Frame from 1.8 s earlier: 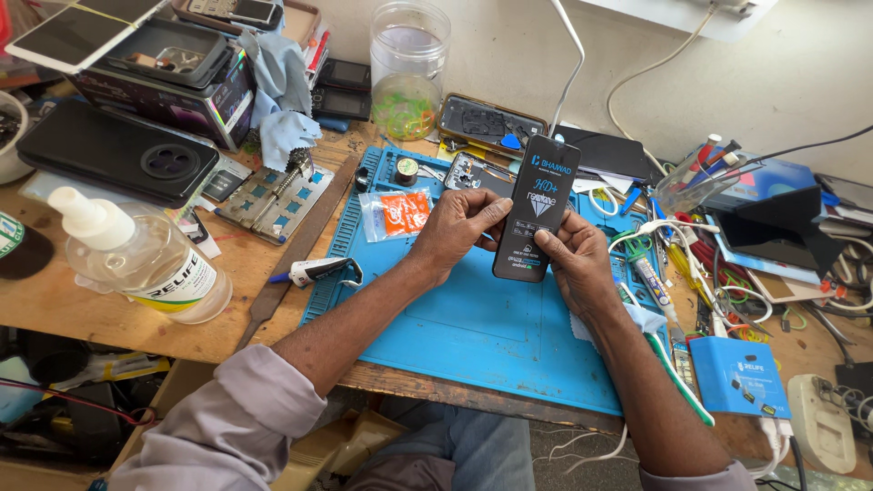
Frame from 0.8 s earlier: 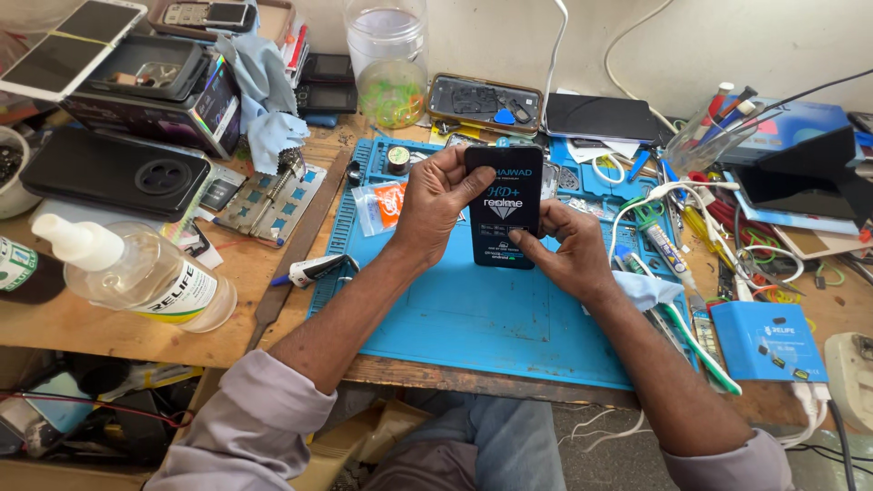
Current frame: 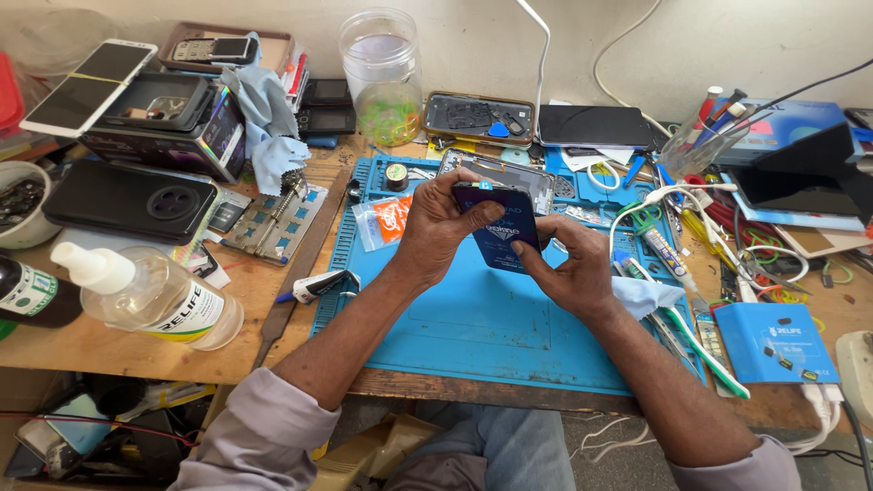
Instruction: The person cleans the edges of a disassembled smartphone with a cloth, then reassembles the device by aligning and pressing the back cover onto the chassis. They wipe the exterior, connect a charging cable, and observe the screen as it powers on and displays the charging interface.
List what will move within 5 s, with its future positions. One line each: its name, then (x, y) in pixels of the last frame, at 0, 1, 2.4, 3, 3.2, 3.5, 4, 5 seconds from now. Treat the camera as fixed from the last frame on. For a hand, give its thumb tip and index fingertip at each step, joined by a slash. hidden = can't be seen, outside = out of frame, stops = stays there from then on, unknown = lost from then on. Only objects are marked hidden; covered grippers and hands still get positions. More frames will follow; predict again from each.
black smartphone with printed screen film: (501, 228) (495, 201) (472, 204) (473, 205) (474, 204) (471, 203) (471, 203) (404, 169)
left hand: (499, 211)/(492, 190) (483, 193)/(489, 173) (424, 183)/(484, 177) (425, 182)/(484, 177) (425, 181)/(485, 175) (421, 181)/(483, 175) (422, 181)/(481, 175) (397, 157)/(428, 153)
right hand: (516, 245)/(522, 228) (509, 251)/(520, 208) (499, 259)/(506, 243) (499, 261)/(512, 243) (499, 257)/(518, 236) (506, 252)/(517, 235) (514, 244)/(517, 237) (709, 205)/(703, 196)

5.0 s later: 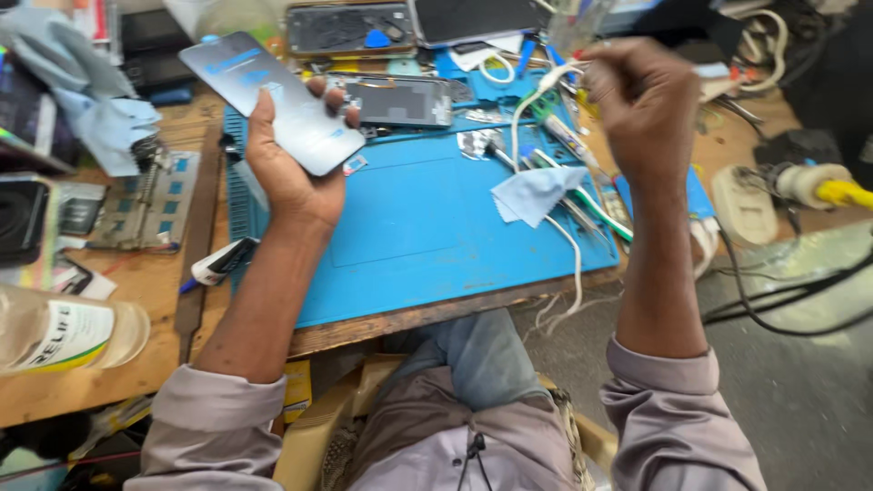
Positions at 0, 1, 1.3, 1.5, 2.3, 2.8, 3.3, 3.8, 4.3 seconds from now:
black smartphone with printed screen film: (277, 105) (349, 151) (366, 158) (365, 161) (377, 167) (373, 166) (384, 167) (379, 170) (367, 172)
white and green toothbrush: (589, 199) (558, 118) (451, 200) (462, 178) (474, 176) (491, 165) (474, 192) (479, 198) (509, 171)
left hand: (261, 92)/(299, 80) (296, 143)/(342, 124) (314, 150)/(369, 131) (328, 154)/(380, 134) (338, 158)/(387, 137) (334, 157)/(375, 141) (345, 158)/(392, 140) (336, 161)/(381, 139) (325, 166)/(370, 143)
right hand: (594, 76)/(587, 68) (560, 150)/(552, 108) (439, 202)/(418, 178) (446, 188)/(424, 171) (460, 174)/(451, 169) (468, 170)/(462, 167) (446, 198)/(427, 188) (472, 184)/(460, 171) (491, 170)/(486, 146)

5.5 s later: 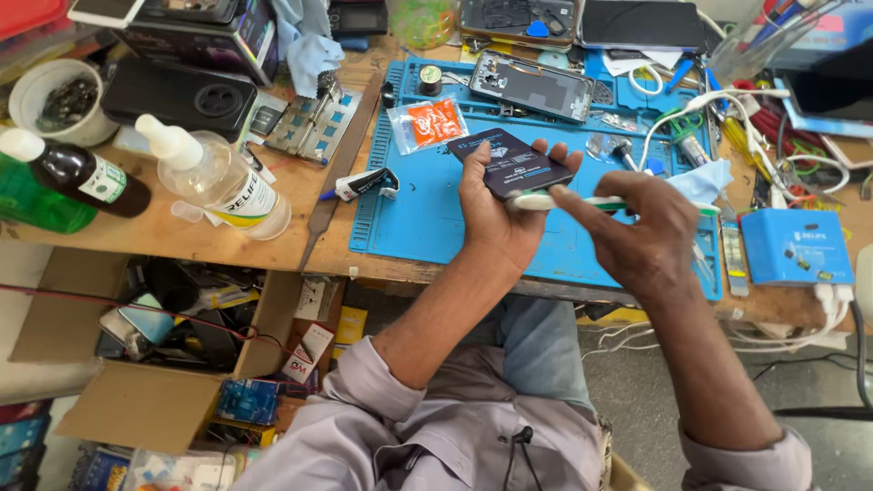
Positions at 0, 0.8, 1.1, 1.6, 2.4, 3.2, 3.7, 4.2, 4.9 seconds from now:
black smartphone with printed screen film: (511, 162) (482, 143) (502, 116) (543, 98) (524, 123) (522, 127) (569, 170) (584, 192) (605, 180)
white and green toothbrush: (610, 203) (667, 179) (723, 168) (708, 223) stops
left hand: (484, 147)/(522, 144) (449, 127)/(500, 119) (448, 92)/(533, 86) (499, 68)/(579, 92) (485, 90)/(549, 98) (498, 95)/(555, 108) (556, 134)/(587, 158) (580, 168)/(587, 165) (407, 147)/(400, 111)
right hand: (578, 201)/(549, 197) (658, 185)/(652, 168) (714, 176)/(723, 143) (542, 213)/(551, 155) (733, 89)/(751, 63) (642, 179)/(666, 147) (577, 207)/(578, 189) (589, 228)/(597, 213) (600, 219)/(613, 203)

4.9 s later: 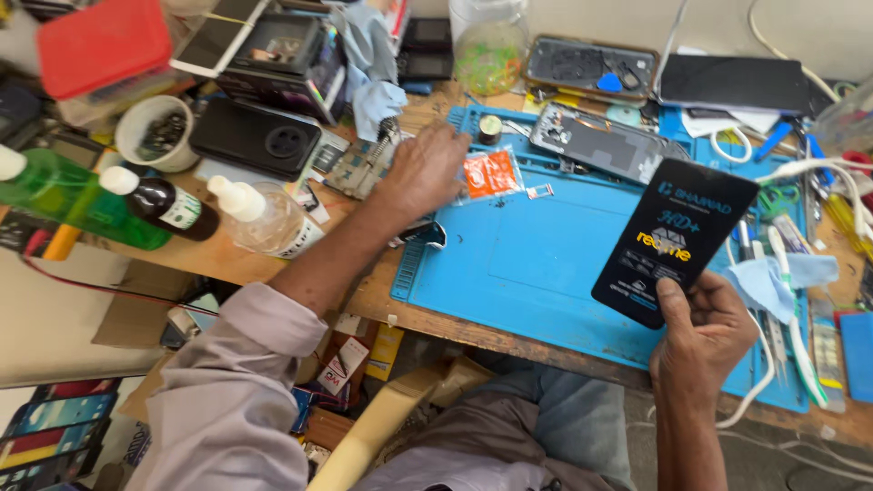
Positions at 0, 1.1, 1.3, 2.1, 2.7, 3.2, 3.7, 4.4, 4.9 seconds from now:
black smartphone with printed screen film: (672, 241) (663, 231) (663, 230) (643, 235) (641, 238) (641, 246) (646, 248) (652, 254) (650, 256)
clear zip bag with orange label: (488, 173) hidden hidden (433, 81) (442, 82) stops
glue tube with blue cap: (420, 233) (420, 233) (420, 233) (388, 86) (409, 127) stops
right hand: (662, 283)/(679, 267) (651, 273)/(666, 260) (650, 276)/(661, 268) (640, 274)/(654, 263) (641, 274)/(649, 259) (665, 267)/(677, 242) (667, 247)/(684, 235) (681, 253)/(710, 227) (673, 257)/(681, 244)

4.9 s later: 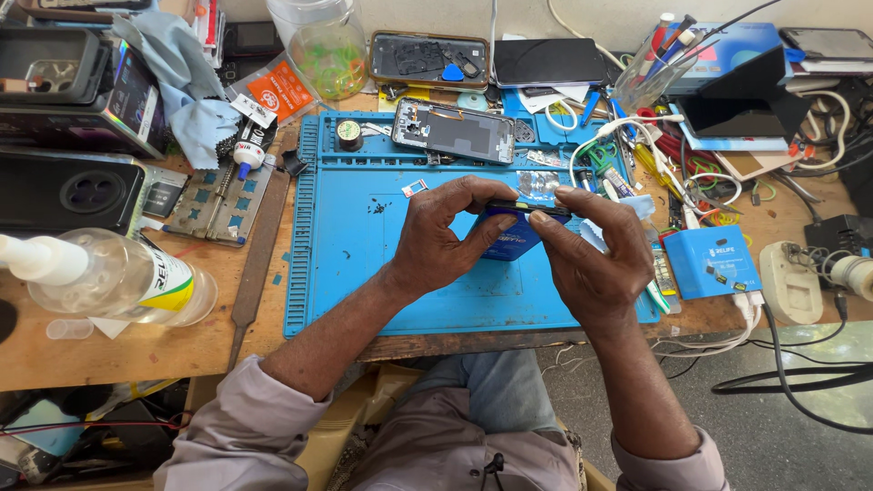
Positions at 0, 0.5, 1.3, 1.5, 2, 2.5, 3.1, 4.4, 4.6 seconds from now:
black smartphone with printed screen film: (516, 229) (517, 230) (517, 227) (511, 234) (504, 228) (504, 220) (509, 220) (489, 222) (506, 211)
white and green toothbrush: (655, 296) (655, 296) (655, 296) (655, 296) (635, 228) (658, 216) (662, 222) (592, 251) (643, 241)
left hand: (510, 223)/(511, 197) (509, 222)/(509, 198) (509, 238)/(511, 216) (509, 241)/(520, 222) (499, 237)/(508, 220) (507, 231)/(510, 210) (502, 225)/(503, 227) (508, 225)/(484, 193) (508, 219)/(484, 184)
right hand: (534, 225)/(536, 213) (537, 224)/(548, 205) (525, 242)/(538, 221) (520, 242)/(532, 218) (632, 233)/(643, 223) (648, 223)/(651, 194) (636, 208)/(635, 196) (530, 234)/(529, 218) (594, 222)/(599, 211)

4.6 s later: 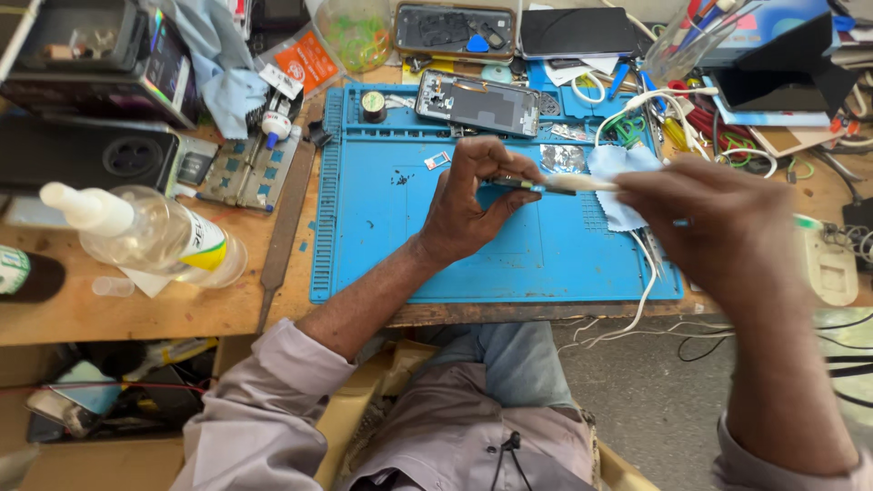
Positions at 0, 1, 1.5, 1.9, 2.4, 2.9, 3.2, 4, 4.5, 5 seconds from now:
black smartphone with printed screen film: (529, 185) (501, 159) (500, 144) (497, 150) (544, 118) (552, 112) (517, 143) (444, 154) (471, 156) (492, 150)
left hand: (530, 194)/(508, 157) (482, 121)/(490, 116) (480, 108)/(489, 106) (472, 115)/(477, 114) (422, 150)/(419, 143) (425, 170)/(422, 156) (479, 131)/(485, 119) (435, 125)/(434, 114) (436, 130)/(430, 113) (474, 119)/(478, 111)
right hand: (620, 197)/(625, 186) (521, 140)/(517, 132) (525, 105)/(520, 103) (524, 114)/(514, 105) (572, 92)/(568, 94) (582, 83)/(578, 90) (539, 112)/(536, 107) (461, 120)/(459, 131) (499, 123)/(490, 127) (532, 110)/(521, 115)

